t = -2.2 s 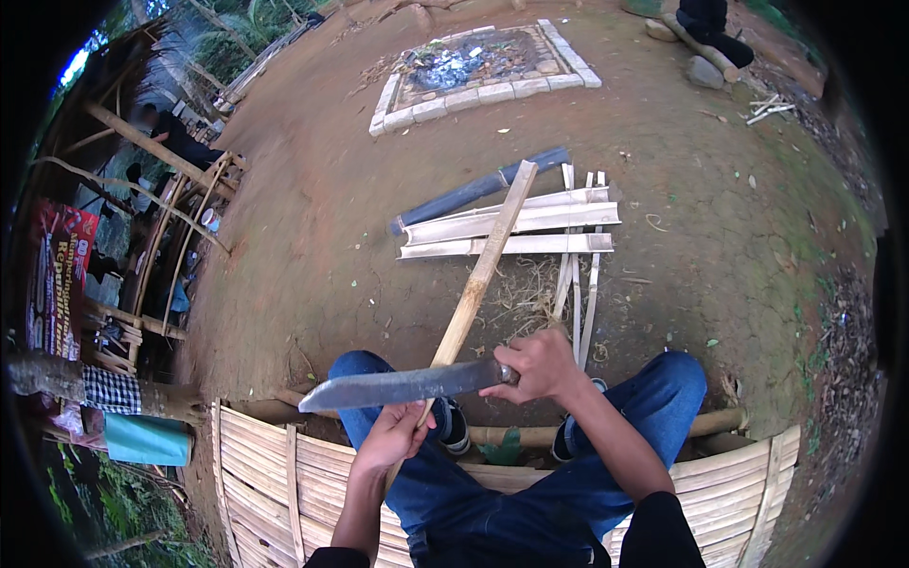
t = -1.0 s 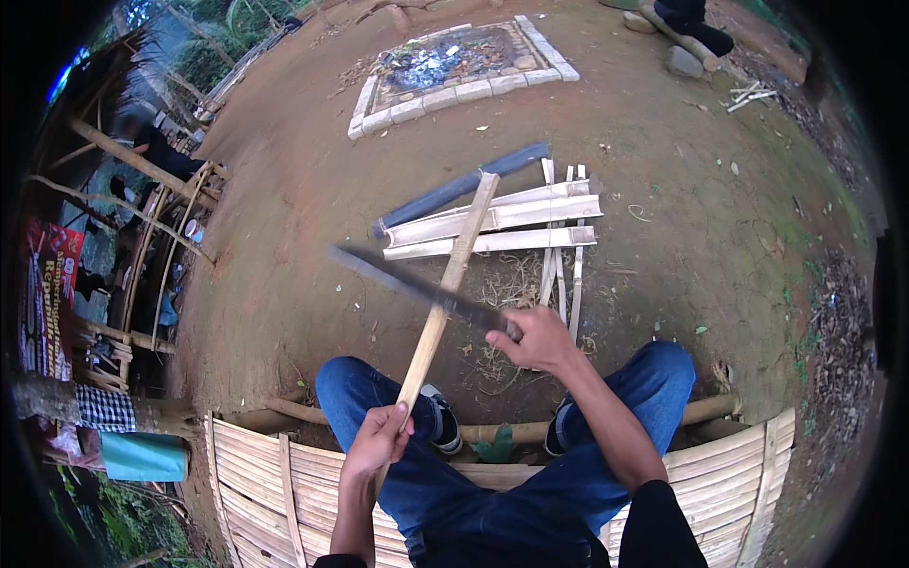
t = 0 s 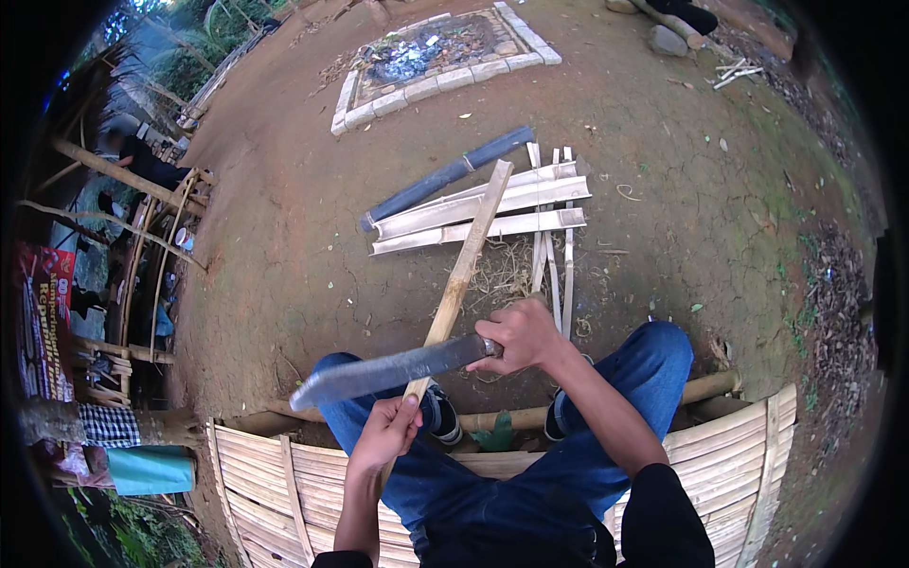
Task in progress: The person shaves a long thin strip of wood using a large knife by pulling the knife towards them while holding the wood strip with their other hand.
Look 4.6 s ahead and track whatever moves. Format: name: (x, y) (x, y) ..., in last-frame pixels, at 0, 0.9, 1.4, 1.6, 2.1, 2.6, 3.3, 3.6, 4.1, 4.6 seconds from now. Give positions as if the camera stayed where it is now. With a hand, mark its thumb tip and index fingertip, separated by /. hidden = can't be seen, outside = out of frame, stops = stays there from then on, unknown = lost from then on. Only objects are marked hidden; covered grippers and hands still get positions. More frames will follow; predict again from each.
large machete knife: (405, 368) (414, 311) (488, 191) (442, 262) (573, 190) (431, 273) (541, 182) (541, 173) (574, 170) (545, 183)
long thin bamboo strip: (442, 324) (433, 333) (430, 343) (453, 337) (436, 368) (426, 327) (415, 357) (418, 361) (431, 348) (418, 336)
left hand: (414, 395)/(417, 424) (412, 404)/(415, 430) (408, 408)/(414, 434) (426, 404)/(428, 431) (407, 426)/(410, 452) (408, 383)/(410, 405) (398, 404)/(398, 411) (407, 393)/(406, 406) (419, 380)/(414, 396) (408, 369)/(404, 385)
right hand: (471, 353)/(496, 332) (480, 328)/(502, 309) (511, 266)/(529, 272) (493, 309)/(518, 302) (578, 222)/(563, 255) (492, 325)/(511, 318) (553, 243)/(551, 274) (551, 253)/(548, 280) (564, 256)/(554, 280) (545, 276)/(541, 290)

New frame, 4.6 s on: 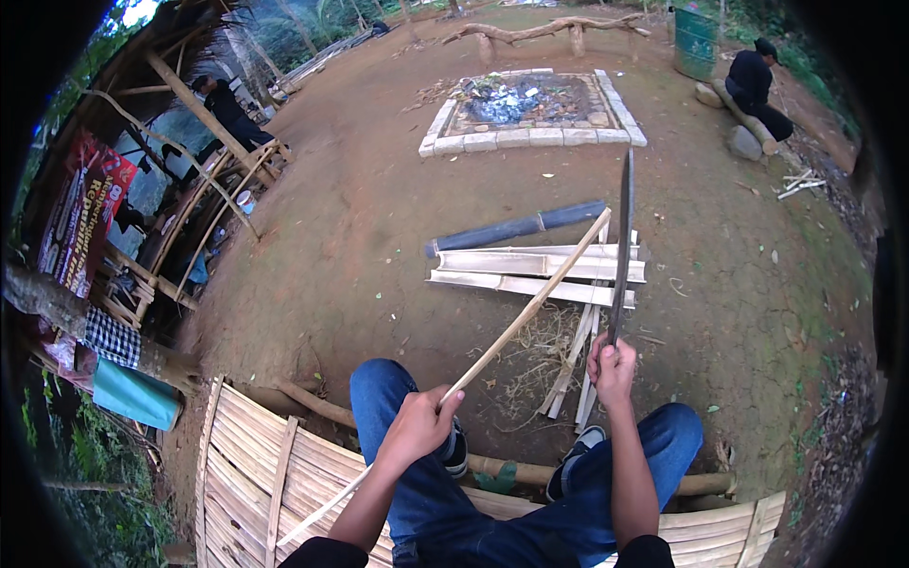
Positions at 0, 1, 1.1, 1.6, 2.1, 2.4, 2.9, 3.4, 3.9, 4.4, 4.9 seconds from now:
large machete knife: (622, 263) (573, 251) (544, 271) (573, 263) (542, 267) (444, 397) (444, 379) (484, 317) (556, 274) (602, 303) (474, 325)
long thin bamboo strip: (477, 366) (491, 344) (497, 348) (478, 389) (459, 387) (482, 371) (487, 370) (475, 370) (473, 377) (464, 384) (476, 379)
left hand: (460, 392)/(449, 407) (449, 402)/(453, 399) (454, 400)/(460, 399) (446, 414)/(446, 419) (441, 408)/(443, 409) (455, 395)/(452, 405) (452, 407)/(452, 417) (449, 399)/(454, 408) (434, 419)/(439, 425) (449, 405)/(448, 395) (470, 397)/(462, 380)
right hand: (602, 343)/(592, 355) (577, 326)/(583, 332) (560, 350)/(571, 351) (581, 331)/(586, 342) (561, 333)/(577, 347) (509, 409)/(536, 390) (507, 404)/(532, 394) (529, 374)/(548, 376) (569, 325)/(570, 352) (612, 312)/(585, 341) (522, 380)/(539, 377)

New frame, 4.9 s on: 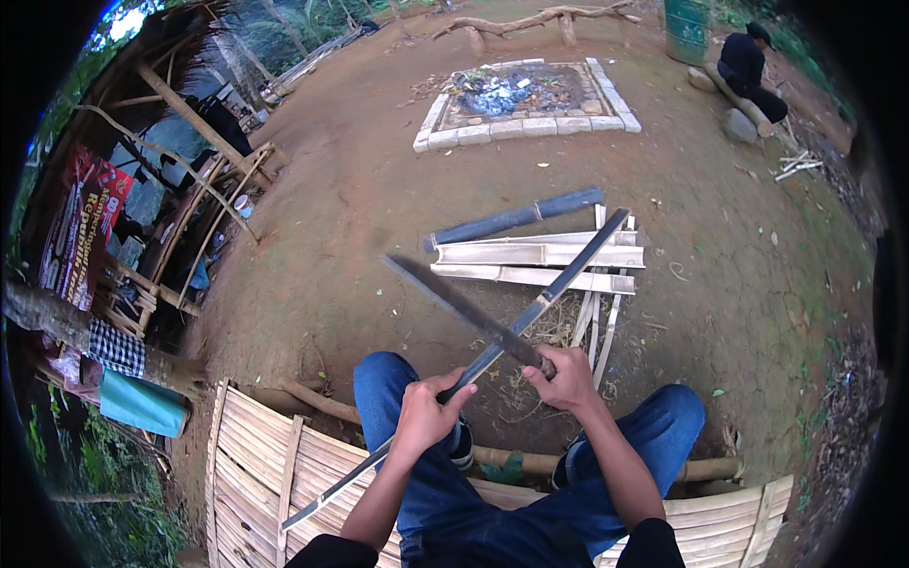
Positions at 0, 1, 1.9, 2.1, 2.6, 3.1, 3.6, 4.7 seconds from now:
large machete knife: (472, 314) (519, 272) (634, 269) (649, 276) (651, 265) (546, 262) (489, 280) (641, 278)
long thin bamboo strip: (476, 368) (476, 350) (464, 336) (460, 334) (488, 342) (491, 335) (517, 338) (576, 346)
left hand: (470, 386)/(461, 370) (452, 396)/(444, 385) (418, 408)/(416, 396) (419, 401)/(419, 389) (440, 403)/(439, 389) (442, 396)/(443, 382) (470, 410)/(468, 392) (465, 485)/(452, 485)
right hand: (521, 367)/(539, 364) (546, 336)/(553, 350) (627, 282)/(613, 310) (650, 288)/(619, 310) (643, 285)/(621, 311) (550, 345)/(552, 354) (498, 358)/(519, 353) (593, 318)/(596, 331)

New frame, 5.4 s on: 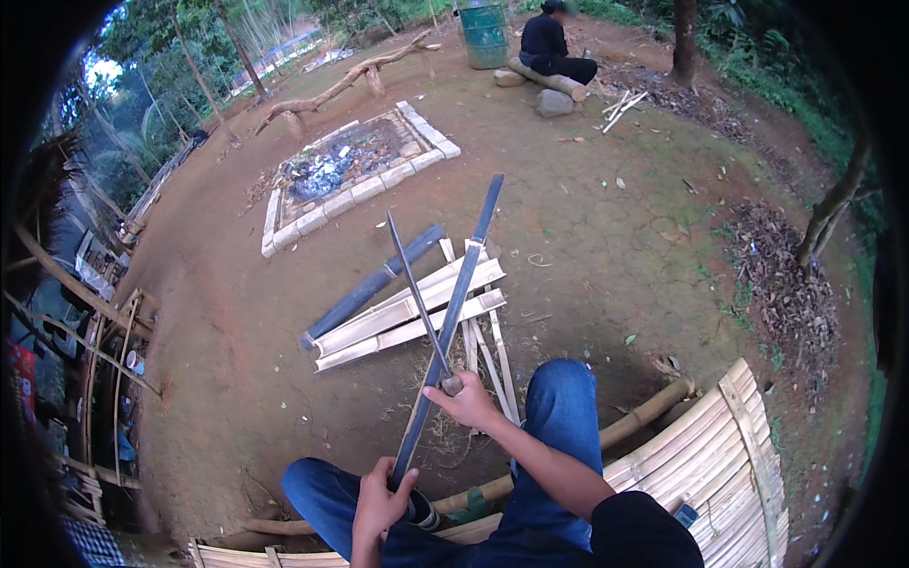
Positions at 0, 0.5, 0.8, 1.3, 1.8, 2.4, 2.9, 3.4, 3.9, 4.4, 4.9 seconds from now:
large machete knife: (422, 305) (488, 296) (460, 291) (416, 326) (365, 440) (382, 392) (422, 383) (409, 349) (365, 411) (380, 416) (381, 424)
long thin bamboo strip: (443, 341) (464, 329) (376, 281) (319, 344) (367, 339) (424, 353) (422, 358) (474, 229) (433, 253) (383, 245) (396, 264)
left hand: (415, 471)/(401, 473) (432, 503)/(424, 511) (374, 429)/(368, 450) (355, 411)/(373, 424) (335, 426)/(401, 412) (428, 436)/(431, 440) (437, 448)/(429, 438) (415, 429)/(403, 439) (406, 427)/(401, 440) (379, 424)/(392, 437) (374, 426)/(383, 440)
right hand: (427, 387)/(432, 387) (461, 345)/(461, 349) (443, 363)/(440, 359) (427, 392)/(430, 385) (413, 451)/(425, 436) (413, 434)/(422, 432) (414, 427)/(420, 435) (412, 412)/(419, 408) (407, 434)/(432, 420) (425, 428)/(451, 405) (424, 428)/(445, 403)

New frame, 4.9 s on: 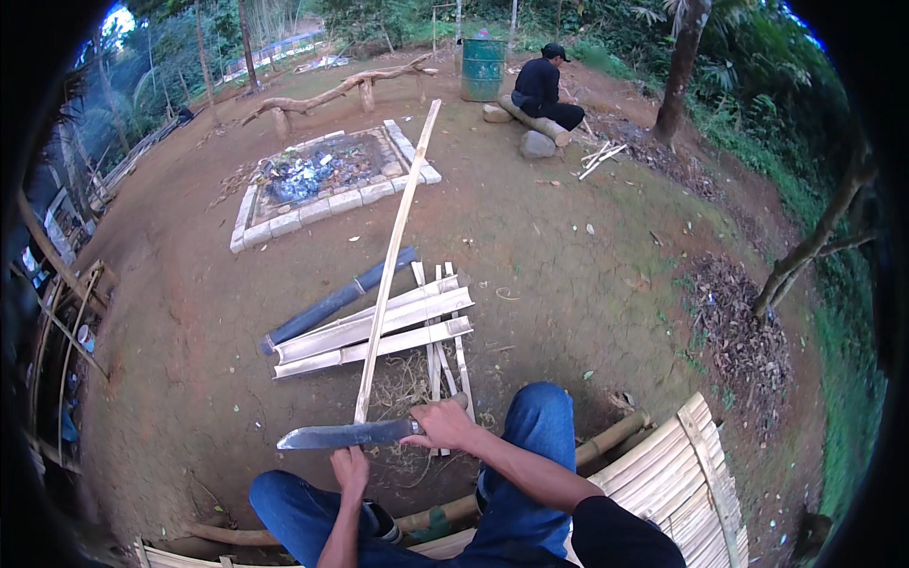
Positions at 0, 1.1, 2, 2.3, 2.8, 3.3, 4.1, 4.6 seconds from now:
large machete knife: (359, 435) (364, 428) (373, 398) (392, 343) (368, 413) (363, 432) (385, 369) (368, 402)
long thin bamboo strip: (388, 277) (387, 301) (394, 305) (392, 313) (401, 304) (394, 318) (406, 329) (384, 327)
left hand: (349, 436)/(356, 451) (369, 433)/(382, 447) (373, 434)/(388, 458) (376, 438)/(389, 462) (369, 430)/(374, 439) (378, 438)/(384, 445) (380, 441)/(387, 449) (372, 441)/(381, 450)
right hand: (404, 441)/(424, 419) (405, 438)/(431, 419) (414, 420)/(436, 413) (427, 383)/(447, 388) (407, 429)/(432, 417) (404, 436)/(429, 420) (421, 396)/(441, 395) (411, 423)/(434, 419)

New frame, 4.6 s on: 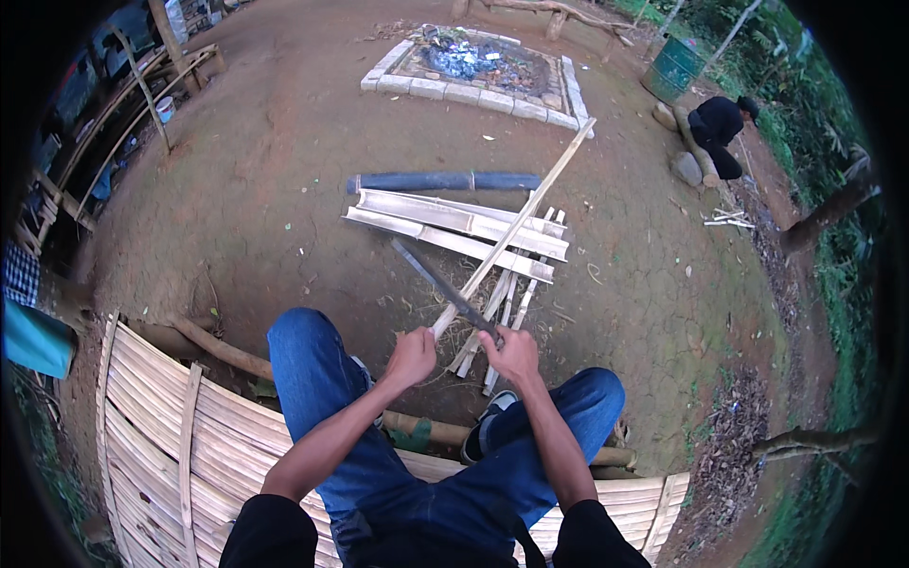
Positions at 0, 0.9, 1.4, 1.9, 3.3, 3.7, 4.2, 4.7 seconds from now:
large machete knife: (447, 291) (438, 313) (472, 278) (431, 315) (426, 337) (506, 264) (500, 265) (459, 300)
long thin bamboo strip: (510, 233) (544, 218) (536, 222) (534, 224) (549, 230) (533, 224) (557, 239) (578, 219)
left hand: (431, 330)/(430, 343) (458, 339)/(449, 333) (461, 358)/(439, 361) (459, 356)/(444, 353) (464, 354)/(462, 351) (462, 347)/(455, 356) (451, 351)/(442, 349) (462, 334)/(451, 332)
right hand: (478, 334)/(497, 343) (476, 343)/(500, 339) (493, 324)/(515, 330) (473, 342)/(502, 336) (473, 359)/(495, 349) (511, 316)/(517, 325) (515, 315)/(521, 316) (493, 331)/(521, 330)

